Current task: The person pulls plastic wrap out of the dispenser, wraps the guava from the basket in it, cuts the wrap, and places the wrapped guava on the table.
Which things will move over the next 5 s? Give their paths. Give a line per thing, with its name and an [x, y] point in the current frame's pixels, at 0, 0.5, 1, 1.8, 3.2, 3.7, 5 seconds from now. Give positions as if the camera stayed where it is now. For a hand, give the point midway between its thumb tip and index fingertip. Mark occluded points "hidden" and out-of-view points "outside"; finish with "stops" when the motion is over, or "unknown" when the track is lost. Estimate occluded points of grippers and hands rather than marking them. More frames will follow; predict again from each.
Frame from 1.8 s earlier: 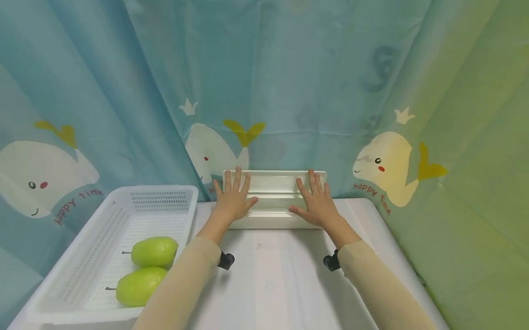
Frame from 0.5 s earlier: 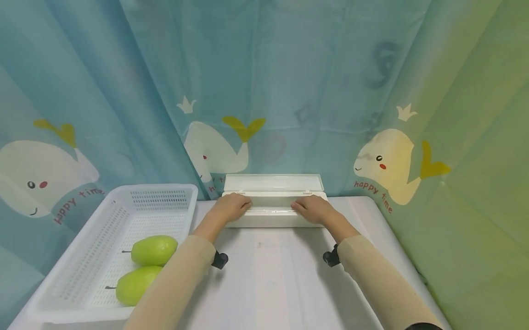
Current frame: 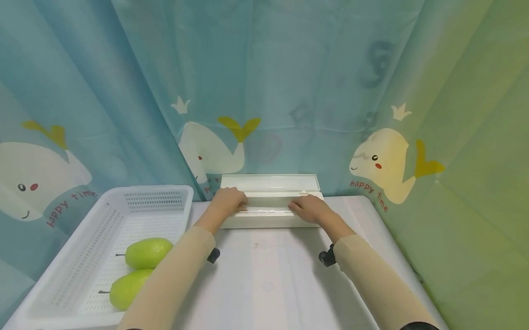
left hand: [246, 209] [239, 209] [240, 204] [239, 207] [225, 202] [227, 196] [227, 191]
right hand: [289, 207] [289, 208] [288, 208] [286, 208] [302, 205] [304, 198] [307, 186]

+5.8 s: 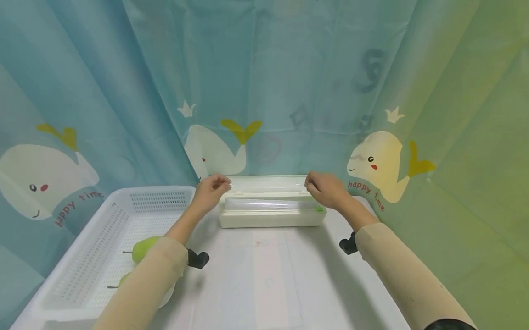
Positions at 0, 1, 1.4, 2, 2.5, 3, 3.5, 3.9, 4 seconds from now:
clear plastic wrap sheet: [269, 196] [271, 198] [270, 194] [270, 190] [271, 188] [271, 186] stops
left hand: [228, 184] [229, 184] [225, 181] [224, 176] [223, 172] [222, 169] [221, 167] stops
right hand: [308, 186] [315, 192] [314, 180] [316, 172] [317, 168] [319, 164] [321, 161] [323, 158] [323, 157]

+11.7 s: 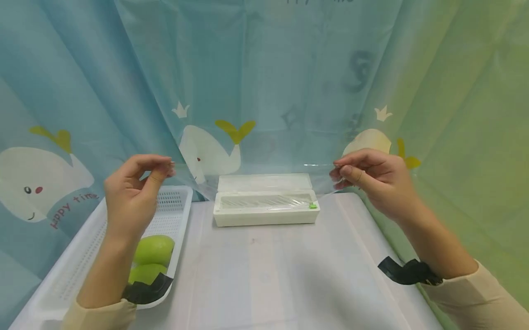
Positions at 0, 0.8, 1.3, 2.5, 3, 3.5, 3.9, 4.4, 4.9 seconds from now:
clear plastic wrap sheet: [260, 183] [261, 225] [265, 248] [264, 272] [264, 273] stops
left hand: [168, 164] [164, 215] [171, 273] [195, 327] outside outside outside [198, 302] [156, 280]
right hand: [340, 172] [339, 261] [351, 292] [333, 325] outside outside [315, 311] [278, 296] [220, 276]

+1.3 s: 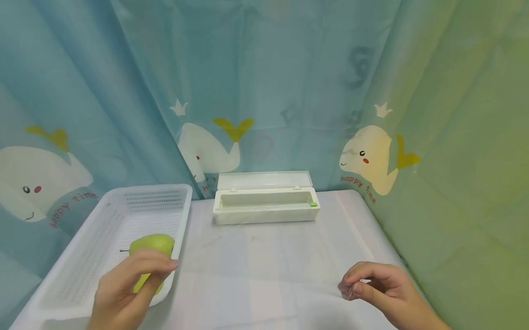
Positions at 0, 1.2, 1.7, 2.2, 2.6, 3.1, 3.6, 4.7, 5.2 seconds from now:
clear plastic wrap sheet: [263, 249] [263, 272] [263, 272] stops
green guava: [146, 283] [146, 283] [146, 283] [146, 283] [146, 283] [146, 283] [146, 283] [137, 281] [134, 282]
left hand: [170, 272] [195, 325] outside outside outside [198, 301] [156, 279] [130, 276] [131, 279]
right hand: [351, 290] [333, 323] [322, 328] [315, 329] [316, 309] [278, 294] [220, 275] [145, 278] [138, 282]

